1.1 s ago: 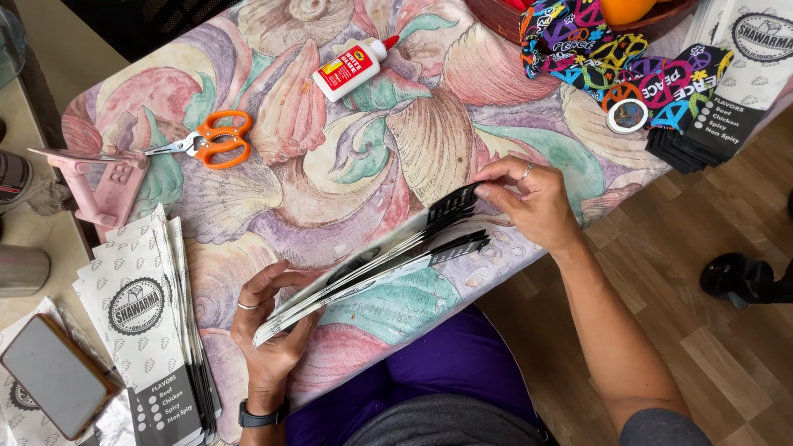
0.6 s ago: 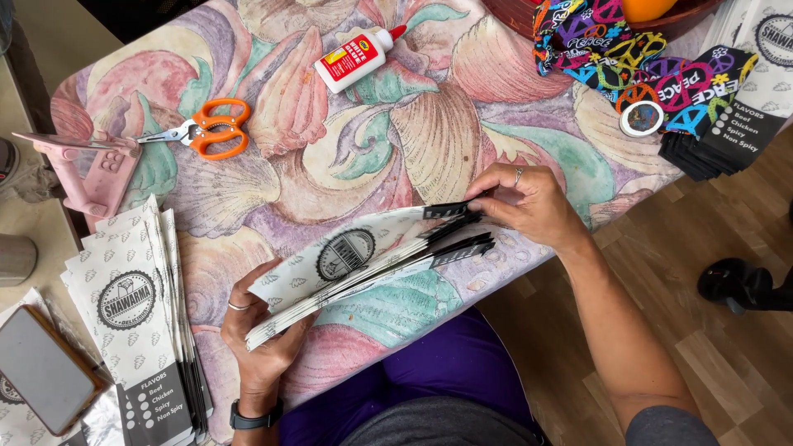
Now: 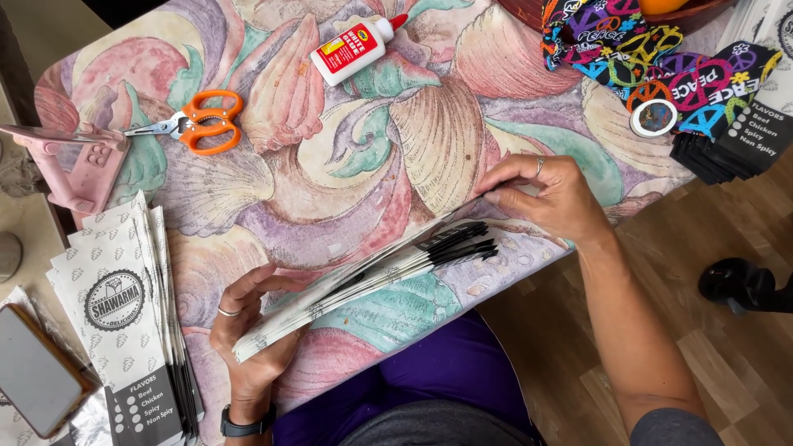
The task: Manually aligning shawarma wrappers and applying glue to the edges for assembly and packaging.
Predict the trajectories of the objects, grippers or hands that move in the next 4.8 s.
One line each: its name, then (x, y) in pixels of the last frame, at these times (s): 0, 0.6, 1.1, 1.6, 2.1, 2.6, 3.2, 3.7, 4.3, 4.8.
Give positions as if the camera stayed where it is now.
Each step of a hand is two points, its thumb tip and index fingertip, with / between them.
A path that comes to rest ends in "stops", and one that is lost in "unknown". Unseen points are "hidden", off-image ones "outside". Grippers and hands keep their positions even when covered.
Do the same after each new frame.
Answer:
stack of white and black shawarma wrappers: (365, 279) (365, 280) (364, 283) (363, 283) (365, 288) (369, 280) (375, 315) (378, 349) (388, 385) outside
left hand: (309, 310)/(268, 266) (306, 308)/(270, 270) (309, 306)/(275, 269) (307, 307)/(278, 276) (306, 308)/(279, 277) (314, 308)/(265, 270) (311, 334)/(268, 301) (296, 384)/(240, 331) outside outside
right hand: (485, 199)/(481, 189) (472, 225)/(461, 187) (464, 210)/(452, 207) (510, 243)/(472, 209) (475, 260)/(470, 240) (473, 265)/(498, 183) (499, 296)/(501, 269) (534, 296)/(550, 275) (598, 229)/(616, 208) outside

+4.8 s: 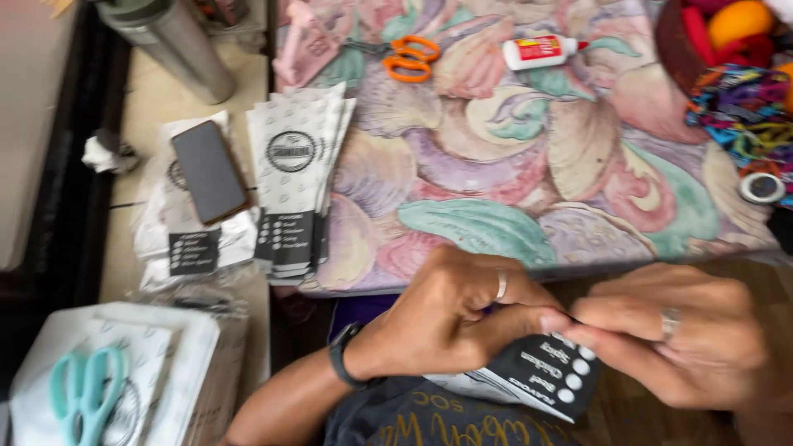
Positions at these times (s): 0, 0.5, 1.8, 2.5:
stack of white and black shawarma wrappers: (502, 375) (536, 327) (595, 245) (527, 214)
left hand: (558, 329)/(563, 326) (573, 276)/(558, 282) (492, 258)/(498, 252) (478, 217)/(482, 195)
right hand: (578, 334)/(575, 322) (617, 304)/(606, 248) (730, 219)/(737, 215) (602, 232)/(610, 195)

